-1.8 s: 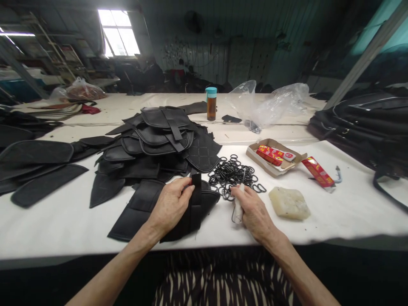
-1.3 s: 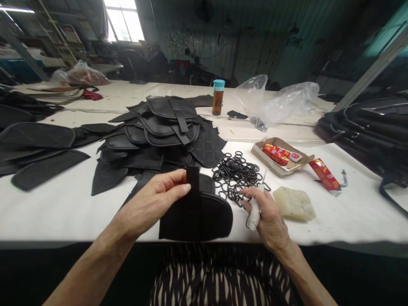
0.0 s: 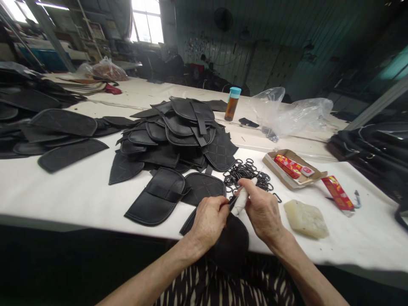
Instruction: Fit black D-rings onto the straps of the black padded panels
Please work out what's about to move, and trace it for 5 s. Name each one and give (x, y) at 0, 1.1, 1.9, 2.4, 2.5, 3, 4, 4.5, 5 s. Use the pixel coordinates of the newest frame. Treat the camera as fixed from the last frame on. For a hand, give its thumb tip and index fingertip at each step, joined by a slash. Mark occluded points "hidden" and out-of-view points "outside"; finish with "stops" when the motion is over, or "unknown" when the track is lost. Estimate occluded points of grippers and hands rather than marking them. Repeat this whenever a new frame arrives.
white-handled awl: (242, 200) (243, 208) (249, 209) (249, 209) (253, 208) (250, 271) (254, 274) (256, 275) (249, 261)
black padded panel with strap: (226, 241) (224, 243) (227, 243) (231, 242) (234, 240) (225, 217) (225, 256) (225, 222) (225, 225)
black D-ring: (232, 201) (227, 201) (230, 207) (231, 205) (231, 203) hidden hidden (228, 242) hidden
left hand: (229, 206)/(233, 217) (230, 207)/(232, 197) (227, 207)/(228, 202) (227, 208)/(228, 202) (227, 208)/(228, 199) (220, 214)/(226, 229) (236, 259)/(238, 269) (233, 226)/(238, 235) (232, 231)/(235, 236)
right hand: (248, 195)/(237, 185) (235, 203)/(234, 198) (234, 204)/(242, 200) (235, 205)/(241, 202) (238, 202)/(245, 200) (240, 249)/(227, 251) unknown

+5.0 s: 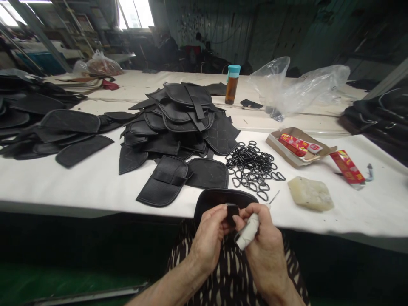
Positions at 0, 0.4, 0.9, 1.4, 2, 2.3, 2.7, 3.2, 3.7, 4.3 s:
white-handled awl: (249, 230) (248, 229) (247, 227) (265, 217) (256, 204) (256, 203) (254, 202) (254, 200) (255, 200) (380, 237)
black padded panel with strap: (225, 202) (226, 201) (225, 201) (224, 206) (227, 212) (227, 211) (227, 210) (227, 209) (227, 207) (235, 198)
black D-ring: hidden hidden hidden (229, 233) (222, 235) (221, 235) (221, 234) (221, 232) (221, 231) (232, 218)
left hand: (232, 207)/(235, 211) (235, 211)/(242, 218) (236, 208)/(239, 220) (232, 209)/(240, 221) (226, 212)/(231, 224) (225, 211)/(230, 223) (225, 210)/(230, 222) (225, 210)/(230, 221) (228, 209)/(231, 220) (234, 199)/(235, 207)
right hand: (240, 218)/(242, 217) (240, 216)/(243, 218) (238, 215)/(242, 216) (252, 205)/(256, 201) (241, 197)/(245, 195) (240, 195)/(245, 194) (239, 195)/(243, 192) (239, 194)/(244, 190) (239, 193)/(244, 189) (358, 231)/(328, 203)

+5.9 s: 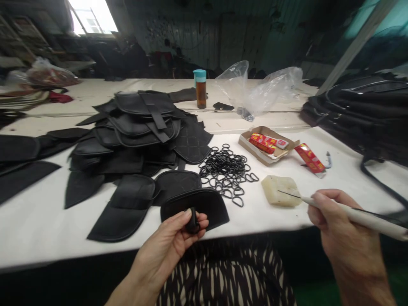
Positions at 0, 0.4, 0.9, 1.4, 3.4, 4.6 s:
white-handled awl: (354, 216) (266, 224) (244, 220) (235, 229) hidden (247, 214)
black padded panel with strap: (194, 207) (196, 211) (194, 209) (193, 208) outside outside
black padded panel with strap: (124, 208) (124, 208) (124, 208) (124, 208) (124, 222) (208, 241)
left hand: (192, 214)/(198, 215) (192, 216)/(200, 219) (191, 217)/(200, 219) (191, 216)/(198, 219) (138, 204)/(143, 195) (209, 205)/(211, 207)
right hand: (314, 193)/(315, 203) (248, 209)/(246, 219) (223, 209)/(224, 219) (212, 221)/(215, 227) unknown

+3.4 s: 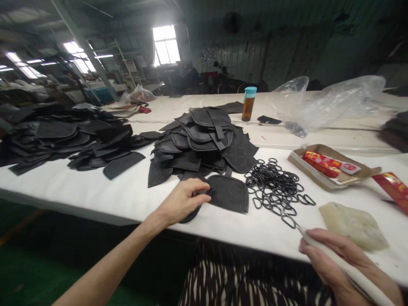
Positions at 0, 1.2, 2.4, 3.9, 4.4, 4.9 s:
white-handled awl: hidden (305, 232) (296, 217) (289, 223) (285, 226) (288, 214)
black padded panel with strap: (189, 204) (256, 245) (255, 248) (253, 250) (254, 250) (260, 244)
black D-ring: hidden (291, 208) (275, 213) (256, 212) (255, 214) (255, 207)
left hand: (205, 192)/(207, 187) (261, 210)/(262, 213) (263, 218)/(268, 225) (261, 219)/(263, 211) (258, 218)/(260, 211) (259, 221)/(254, 210)

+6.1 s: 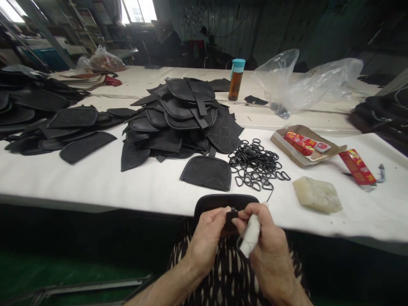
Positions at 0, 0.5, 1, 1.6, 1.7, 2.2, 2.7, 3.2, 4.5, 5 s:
white-handled awl: (251, 235) (250, 231) (248, 230) (247, 228) (247, 228) (246, 227) (258, 234) (266, 216) (269, 204) (273, 203)
black padded panel with strap: (226, 206) (225, 204) (225, 205) (225, 203) (224, 203) (224, 202) (225, 203) (230, 208) (231, 196) (229, 195)
black D-ring: hidden hidden hidden hidden hidden hidden hidden (225, 237) (227, 221) (225, 219)
left hand: (232, 206)/(240, 222) (232, 213)/(242, 222) (233, 211)/(240, 226) (233, 211)/(236, 227) (233, 212)/(236, 227) (232, 211)/(236, 227) (230, 209)/(239, 220) (227, 210)/(236, 222) (231, 195)/(237, 207) (232, 194)/(237, 205)
right hand: (240, 221)/(242, 217) (238, 218)/(242, 216) (236, 219)/(241, 217) (238, 217)/(242, 218) (237, 218)/(241, 218) (237, 216)/(240, 216) (246, 219)/(249, 218) (248, 198)/(253, 198) (251, 187)/(256, 186) (256, 190)/(266, 185)

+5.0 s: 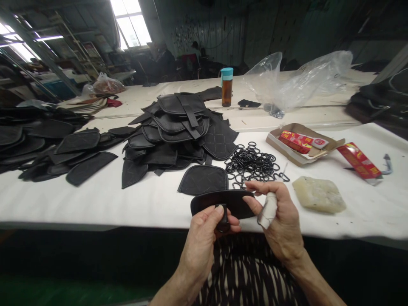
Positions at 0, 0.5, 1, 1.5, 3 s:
white-handled awl: (268, 210) (399, 232) (401, 209) (402, 211) (272, 217)
black D-ring: (222, 230) (224, 223) (222, 219) (225, 219) (225, 222)
left hand: (226, 204)/(233, 214) (227, 204)/(230, 210) (225, 203)/(227, 206) (224, 204)/(228, 206) (223, 207)/(234, 211)
right hand: (250, 198)/(259, 192) (361, 211)/(348, 205) (354, 191)/(360, 201) (355, 190)/(360, 199) (252, 212)/(251, 211)

